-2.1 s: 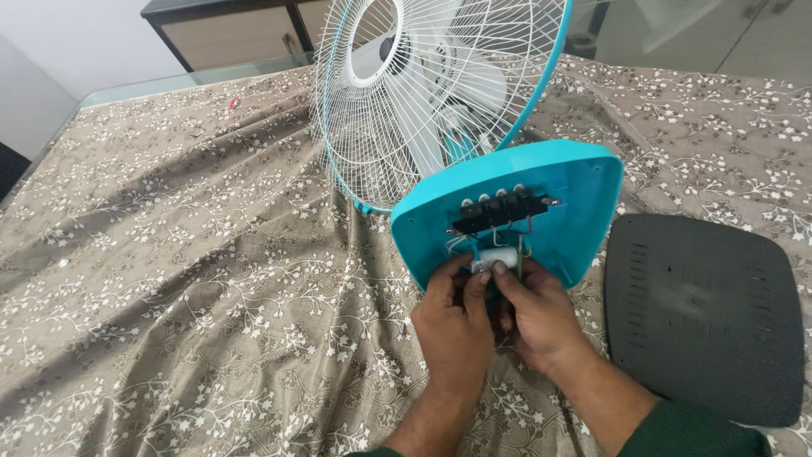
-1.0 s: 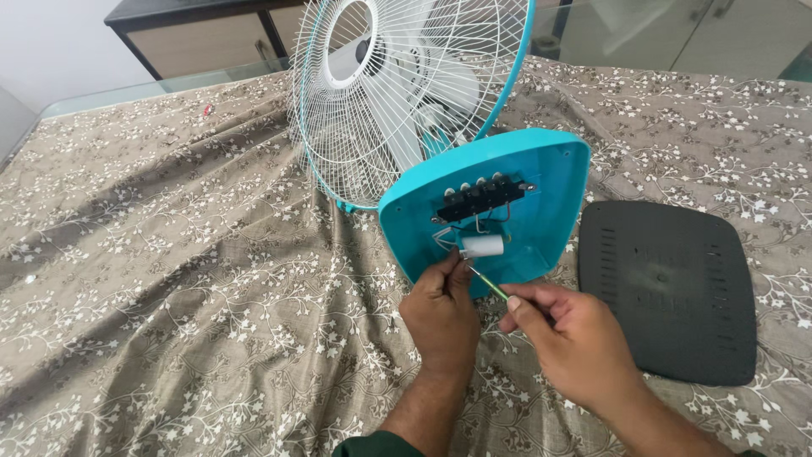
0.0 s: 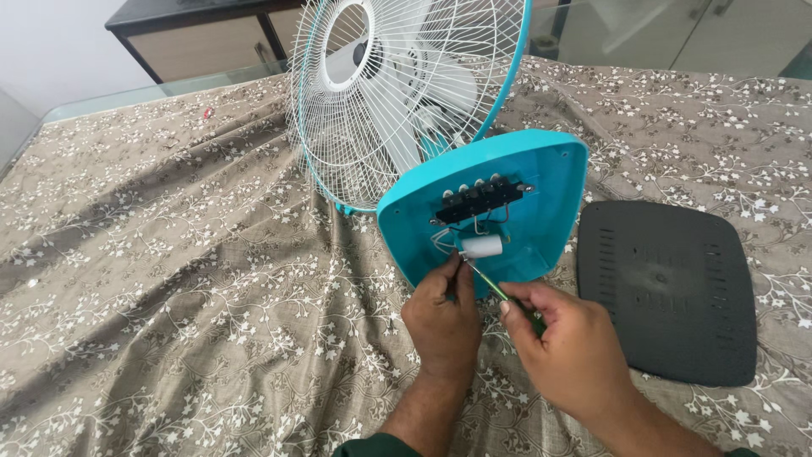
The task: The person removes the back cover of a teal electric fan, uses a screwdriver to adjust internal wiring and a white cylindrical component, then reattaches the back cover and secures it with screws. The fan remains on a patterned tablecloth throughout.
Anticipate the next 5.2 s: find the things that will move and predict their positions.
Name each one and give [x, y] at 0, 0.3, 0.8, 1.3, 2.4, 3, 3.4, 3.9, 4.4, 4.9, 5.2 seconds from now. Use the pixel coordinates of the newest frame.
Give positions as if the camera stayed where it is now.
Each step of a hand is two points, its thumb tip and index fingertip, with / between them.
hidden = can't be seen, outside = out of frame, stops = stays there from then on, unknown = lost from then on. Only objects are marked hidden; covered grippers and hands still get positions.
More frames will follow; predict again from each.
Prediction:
green-handled screwdriver: [510, 300] [509, 299] [492, 294] [492, 312] [494, 311] [497, 311] [491, 303] stops
white cylindrical capacitor: [481, 246] [480, 246] [479, 246] [478, 246] [466, 262] [469, 249] [474, 244] stops
left hand: [467, 261]/[458, 253] [469, 262]/[458, 253] [468, 259]/[457, 252] [465, 261]/[456, 253] [457, 274]/[443, 265] [462, 263]/[423, 242] [467, 262]/[420, 241] [466, 261]/[420, 246] stops
right hand: [504, 310]/[507, 298] [500, 307]/[504, 287] [502, 296]/[488, 300] [497, 297]/[482, 314] [491, 295]/[485, 304] [493, 292]/[484, 304] [484, 289]/[492, 302] [482, 283]/[479, 296] [491, 283]/[472, 296] [493, 279]/[479, 296] [483, 288]/[486, 297]

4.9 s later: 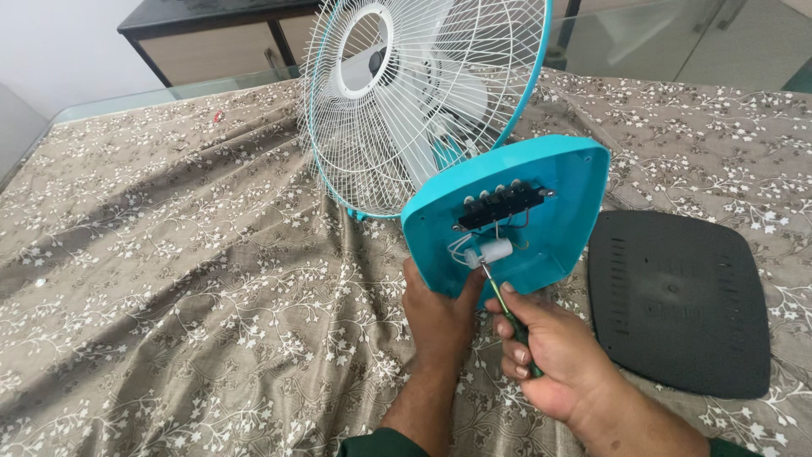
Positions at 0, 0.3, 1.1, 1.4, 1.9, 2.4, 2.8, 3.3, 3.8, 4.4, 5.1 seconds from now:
green-handled screwdriver: [509, 315] [506, 316] [506, 320] [508, 300] [515, 313] [509, 284] [516, 307] [510, 285] [511, 310] [509, 284] [517, 310]
right hand: [511, 290]/[496, 306] [501, 298]/[504, 307] [501, 299]/[501, 306] [501, 301]/[496, 301] [514, 290]/[500, 303] [516, 300]/[530, 300] [516, 289]/[502, 303] [512, 301]/[526, 300] [509, 287]/[497, 301] [508, 297]/[523, 297] [517, 291]/[506, 299]

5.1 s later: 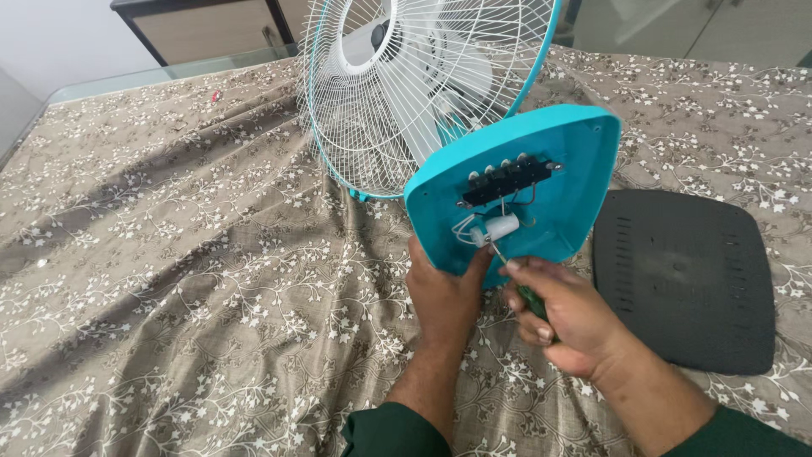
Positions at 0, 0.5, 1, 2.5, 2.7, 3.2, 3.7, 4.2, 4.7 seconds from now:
green-handled screwdriver: [523, 288] [515, 258] [519, 283] [514, 261] [509, 274] [519, 265] [517, 288] [580, 295] [582, 300]
white cylindrical capacitor: [497, 228] [498, 229] [498, 228] [499, 226] [499, 230] [499, 230] [502, 230] [494, 253] [494, 253]
left hand: [490, 245]/[444, 231] [492, 247]/[445, 234] [494, 246]/[445, 232] [494, 247]/[448, 231] [492, 249]/[447, 236] [493, 246]/[445, 234] [494, 248]/[449, 234] [516, 274]/[420, 223] [499, 274]/[397, 208]
right hand: [523, 269]/[511, 277] [516, 273]/[527, 268] [521, 266]/[509, 278] [508, 258]/[504, 262] [517, 273]/[503, 276] [516, 273]/[527, 272] [517, 269]/[507, 290] [574, 287]/[563, 304] [573, 308]/[580, 323]

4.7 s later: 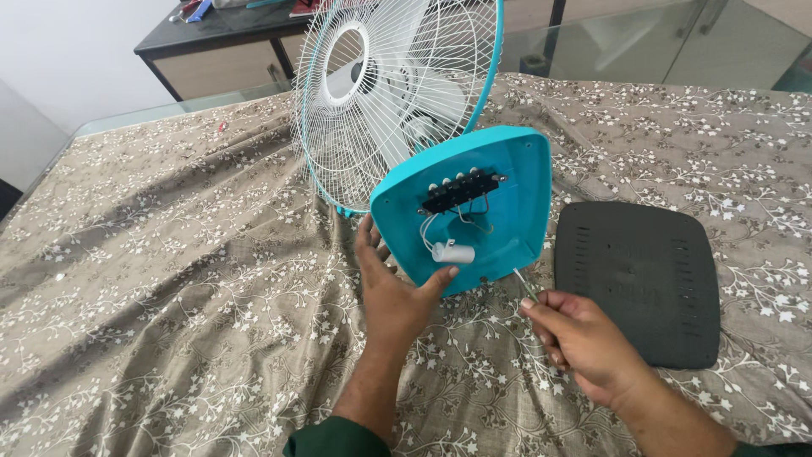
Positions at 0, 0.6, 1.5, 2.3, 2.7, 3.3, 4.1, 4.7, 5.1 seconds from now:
green-handled screwdriver: [535, 298] [498, 298] [473, 268] [477, 273] [475, 264] [487, 281] [653, 278] [765, 276] [765, 276]
black plastic base cover: [636, 281] [636, 281] [636, 281] [636, 281] [636, 281] [636, 281] [636, 281] [648, 285] [645, 230]
white cylindrical capacitor: [453, 254] [462, 237] [463, 235] [466, 235] [468, 234] [473, 234] [454, 256] stops
left hand: [456, 272]/[366, 215] [459, 253]/[402, 227] [457, 249]/[419, 232] [457, 249]/[420, 229] [458, 249]/[420, 228] [462, 251]/[423, 230] [592, 342]/[584, 302] [614, 296]/[578, 257] [570, 287]/[547, 254]
right hand: [528, 305]/[534, 319] [496, 305]/[480, 300] [472, 283]/[467, 257] [471, 280]/[468, 259] [478, 280]/[481, 266] [486, 264]/[462, 274] [763, 276]/[765, 238] [710, 295]/[743, 289] [714, 248]/[744, 232]

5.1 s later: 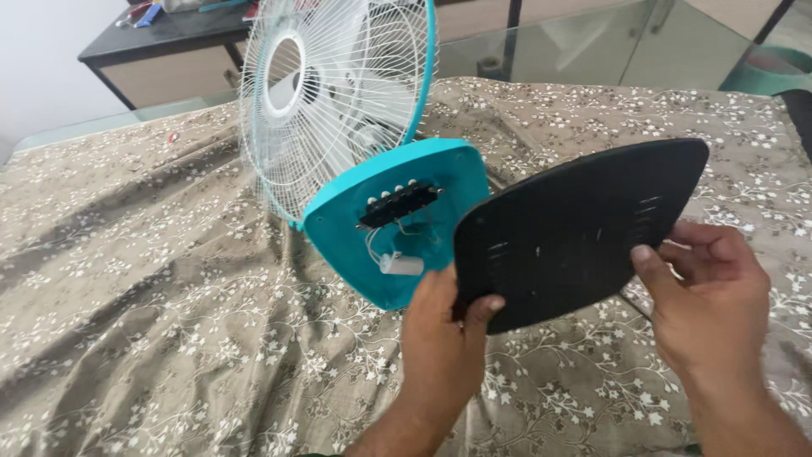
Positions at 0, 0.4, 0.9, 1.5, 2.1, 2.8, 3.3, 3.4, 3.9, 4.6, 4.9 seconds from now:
teal electric table fan: [370, 159] [370, 159] [370, 159] [370, 159] [373, 161] [362, 121] [377, 133] [378, 137] [387, 158] [388, 162] [380, 158]
black plastic base cover: [577, 236] [417, 232] [423, 231] [412, 229] [409, 229] [396, 185] [412, 203] [416, 209] [420, 230] [423, 232] [411, 227]
left hand: [499, 298]/[477, 264] [363, 281]/[329, 287] [373, 279]/[336, 295] [369, 281]/[312, 234] [357, 265]/[296, 220] [314, 185]/[309, 164] [384, 253]/[363, 235] [388, 260]/[367, 243] [393, 288]/[360, 242] [396, 312]/[376, 280] [386, 290]/[355, 237]
right hand: [643, 252]/[670, 235] [491, 236]/[501, 228] [494, 233]/[502, 227] [491, 232]/[500, 223] [481, 226]/[501, 200] [457, 157]/[456, 160] [457, 194]/[460, 182] [450, 220]/[456, 196] [441, 246]/[450, 209] [446, 288]/[453, 252] [443, 276]/[454, 225]

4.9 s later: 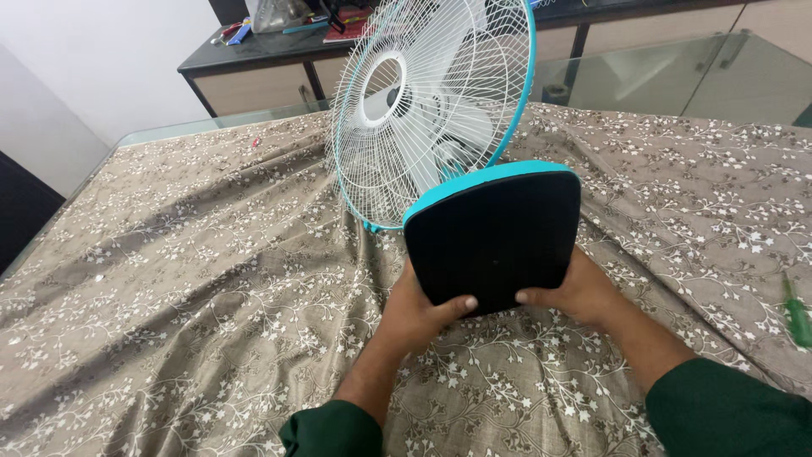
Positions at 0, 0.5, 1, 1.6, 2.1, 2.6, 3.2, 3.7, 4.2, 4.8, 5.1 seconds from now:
left hand: [474, 301]/[441, 248] [472, 205]/[440, 185] [474, 273]/[436, 232] [474, 314]/[453, 292] [442, 311]/[406, 275] [497, 368]/[461, 321] [524, 386]/[478, 328] [546, 414]/[506, 340] [529, 427]/[516, 372] [410, 393]/[407, 383] [400, 390]/[399, 377]
right hand: [519, 293]/[530, 245] [534, 185]/[542, 187] [522, 257]/[545, 224] [518, 304]/[534, 275] [514, 302]/[533, 268] [514, 304]/[532, 274] [531, 287]/[537, 263] [529, 288]/[537, 265] [542, 305]/[562, 283] [505, 361]/[516, 352] [508, 362]/[513, 351]

